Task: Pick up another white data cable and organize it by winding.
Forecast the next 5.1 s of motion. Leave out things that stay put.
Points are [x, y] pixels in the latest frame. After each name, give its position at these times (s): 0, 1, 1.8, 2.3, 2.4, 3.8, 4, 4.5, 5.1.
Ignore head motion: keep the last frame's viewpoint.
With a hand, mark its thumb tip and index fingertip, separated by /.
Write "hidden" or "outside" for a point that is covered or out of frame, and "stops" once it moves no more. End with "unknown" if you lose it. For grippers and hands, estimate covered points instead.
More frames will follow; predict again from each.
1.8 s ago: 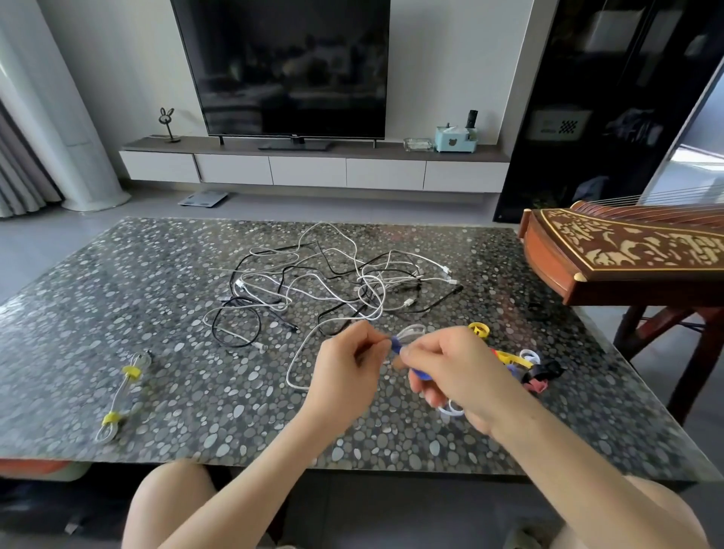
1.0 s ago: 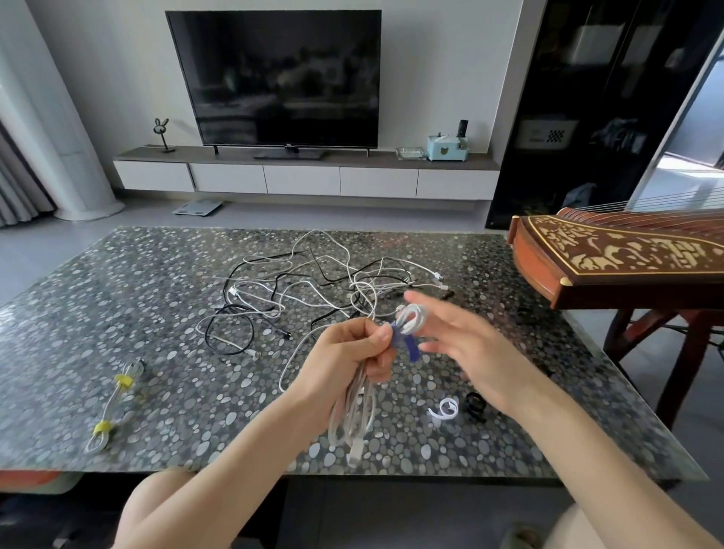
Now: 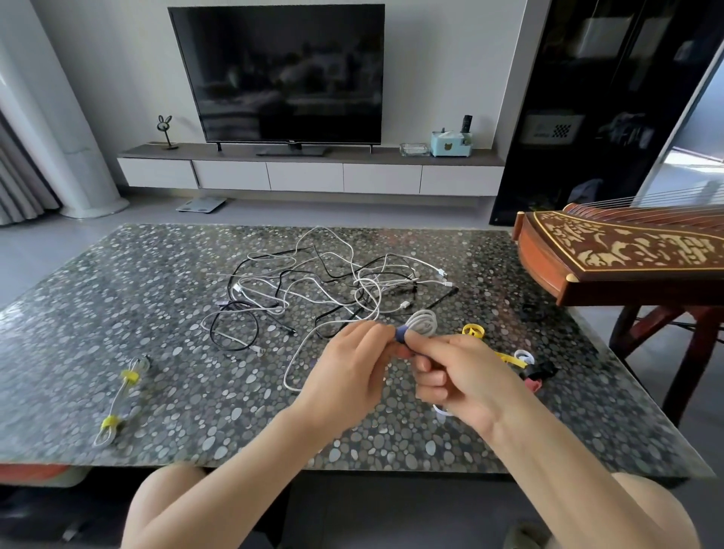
white data cable: [419, 325] [368, 385] [396, 357] [395, 348] [394, 335] [452, 324] [455, 321] [445, 316] [407, 322]
blue velcro cable tie: [402, 334] [391, 324] [422, 328] [401, 405] [396, 394] [449, 366] [445, 361] hidden hidden
blue velcro cable tie: [511, 372] [511, 372] [511, 372] [511, 372] [508, 370] [477, 349] [477, 344] [473, 333] [440, 333]
left hand: [384, 337]/[388, 340] [392, 323]/[393, 324] [394, 359]/[408, 340] [410, 348]/[426, 383] [408, 338]/[418, 363] [471, 343]/[474, 347] [468, 338]/[470, 344] [465, 334]/[449, 347] [434, 341]/[408, 358]
right hand: [398, 336]/[393, 352] [397, 323]/[389, 326] [410, 324]/[422, 352] [449, 413]/[425, 391] [498, 375]/[492, 361] [477, 358]/[475, 348] [476, 352]/[475, 336] [483, 330]/[474, 332] [462, 316]/[452, 312]

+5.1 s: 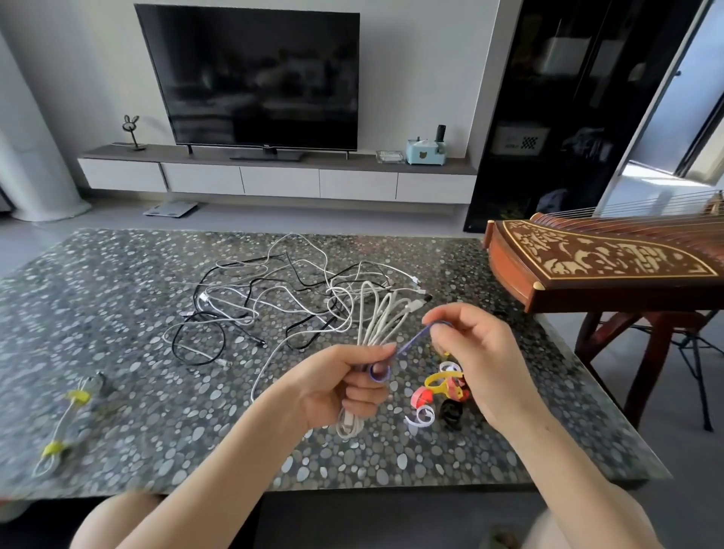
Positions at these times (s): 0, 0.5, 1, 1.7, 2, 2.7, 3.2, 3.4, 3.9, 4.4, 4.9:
white data cable: [373, 335] [379, 331] [397, 362] [393, 329] [405, 339] [408, 367] [409, 369] [421, 367] [420, 363] [419, 358] [456, 332]
blue velcro cable tie: [405, 348] [405, 336] [428, 362] [402, 354] [417, 361] [434, 337] [426, 353] [433, 350] [434, 337] [452, 345] [447, 351]
left hand: [401, 354]/[374, 373] [404, 343]/[395, 373] [396, 336]/[393, 387] [376, 306]/[381, 314] [383, 314]/[384, 325] [420, 332]/[424, 335] [412, 340]/[422, 343] [413, 350]/[423, 343] [421, 348]/[406, 363] [433, 352]/[440, 359] [429, 347]/[433, 344]
right hand: [428, 329]/[418, 325] [411, 305]/[403, 298] [416, 353]/[409, 360] [421, 361]/[409, 359] [421, 379]/[409, 383] [425, 323]/[420, 303] [416, 331]/[413, 328] [426, 324]/[421, 332] [451, 314]/[440, 325] [452, 353]/[447, 359] [448, 349]/[446, 368]

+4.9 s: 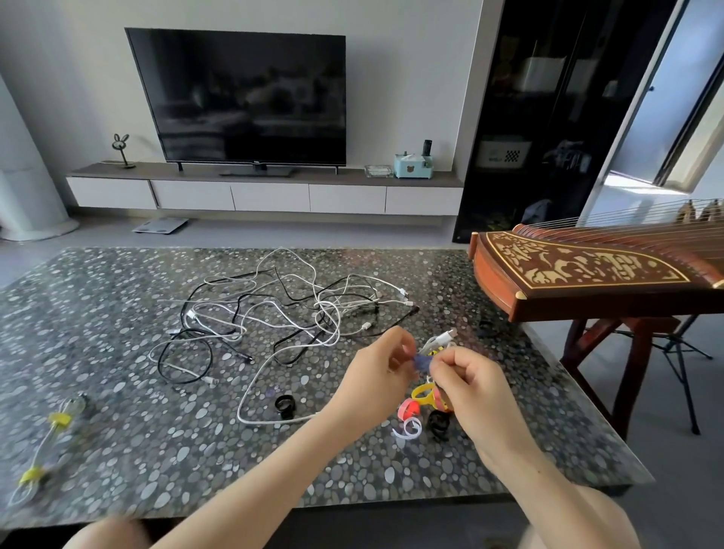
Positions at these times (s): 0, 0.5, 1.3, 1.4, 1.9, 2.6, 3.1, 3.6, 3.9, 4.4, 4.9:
white data cable: [436, 343] [445, 337] [404, 364] [403, 363] [412, 388] [442, 345] [457, 435] [365, 454] [374, 444] [380, 380] [420, 416]
blue velcro cable tie: [372, 409] [376, 409] [383, 400] [380, 399] [394, 424] hidden hidden [341, 471] [354, 468] hidden hidden
blue velcro cable tie: [423, 362] [423, 356] [423, 345] [422, 345] [433, 355] [444, 371] [434, 402] [402, 415] [413, 424] [402, 375] [402, 396]
left hand: [411, 359]/[414, 355] [436, 348]/[433, 362] [410, 334]/[412, 346] [407, 334]/[407, 345] [426, 360]/[442, 368] [421, 352]/[419, 368] [425, 419]/[423, 438] [393, 428]/[393, 446] [396, 422]/[393, 430] [397, 377]/[390, 387] [401, 405]/[387, 404]
right hand: [428, 360]/[425, 379] [433, 358]/[434, 379] [432, 353]/[463, 374] [430, 354]/[463, 379] [447, 348]/[455, 375] [459, 372]/[455, 392] [424, 400]/[414, 384] [402, 389]/[391, 399] [423, 431]/[423, 451] [452, 424]/[423, 422] [388, 370]/[394, 386]

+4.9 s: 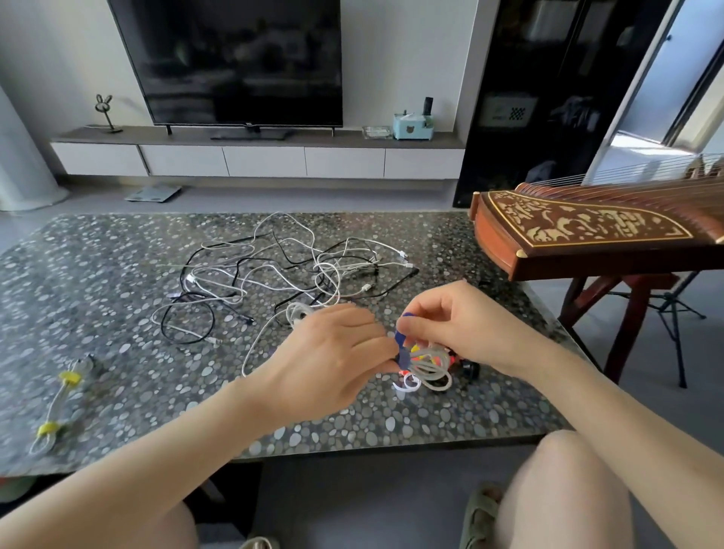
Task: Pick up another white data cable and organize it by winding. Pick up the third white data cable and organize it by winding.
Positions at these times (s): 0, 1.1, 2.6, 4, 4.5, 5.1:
white data cable: [421, 362] [342, 398] [96, 366] hidden hidden outside
blue velcro cable tie: [403, 345] [370, 394] hidden hidden hidden hidden
white data cable: [278, 315] [278, 315] [257, 314] [343, 71] [353, 111] [317, 215]
left hand: [402, 352]/[388, 353] [360, 390]/[361, 414] [77, 395]/[73, 400] [280, 38]/[288, 41] outside [246, 54]/[290, 55]
right hand: [389, 321]/[395, 336] [372, 381]/[384, 381] [292, 365]/[291, 380] [330, 104]/[339, 81] outside [290, 154]/[286, 169]

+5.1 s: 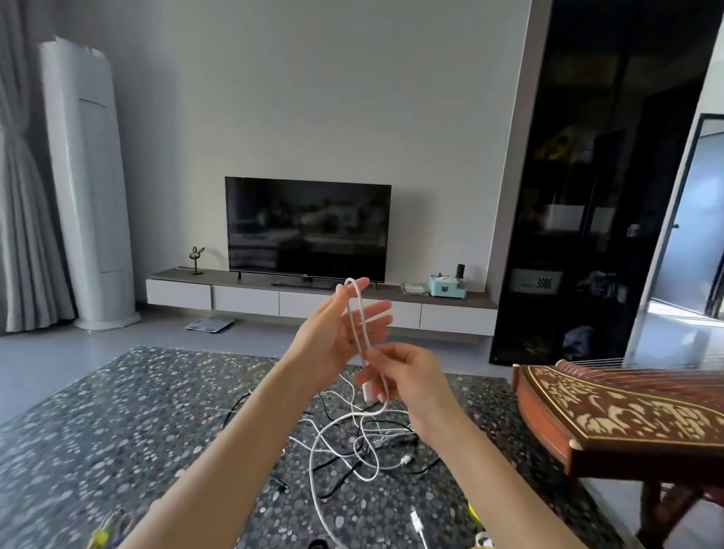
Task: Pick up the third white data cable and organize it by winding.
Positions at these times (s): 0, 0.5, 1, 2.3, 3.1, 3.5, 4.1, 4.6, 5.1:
white data cable: [379, 402] [368, 391] [376, 379] [368, 391] [363, 371] [307, 331] [361, 404] [373, 421] [367, 423]
left hand: [344, 283]/[373, 283] [357, 293]/[380, 290] [379, 313]/[374, 323] [371, 352]/[385, 367] [347, 300]/[358, 312] [282, 256]/[297, 271] [392, 403]/[381, 411] [382, 385]/[403, 399] [379, 391]/[397, 405]
right hand: [365, 351]/[360, 362] [370, 358]/[359, 394] [379, 363]/[378, 400] [380, 329]/[381, 335] [363, 450]/[356, 446] [342, 467]/[330, 483] [385, 356]/[387, 361] [390, 354]/[380, 363] [372, 373]/[374, 380]

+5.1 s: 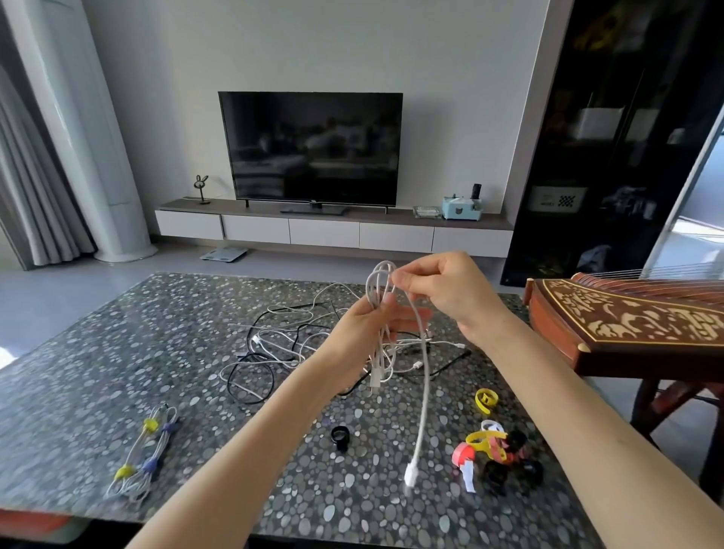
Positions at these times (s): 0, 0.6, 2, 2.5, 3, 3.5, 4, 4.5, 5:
white data cable: [382, 323] [364, 316] [431, 402] [445, 485] outside [352, 460] [311, 429] [376, 455] hidden
black velcro cable tie: [340, 437] [340, 437] [340, 437] [340, 437] [340, 437] [340, 437] [338, 447] [420, 426] [406, 417]
left hand: [394, 293]/[412, 306] [365, 266]/[372, 276] [465, 390]/[442, 418] [497, 483]/[472, 500] [473, 515]/[469, 543] [353, 453]/[359, 478] [327, 417]/[329, 433] [398, 436]/[379, 451] [403, 417]/[405, 456]
right hand: [386, 275]/[389, 281] [409, 333]/[378, 320] [449, 360]/[437, 300] [453, 443]/[447, 445] [458, 459]/[468, 515] [372, 416]/[358, 435] [338, 437]/[334, 447] [432, 412]/[423, 417] [411, 415]/[403, 414]

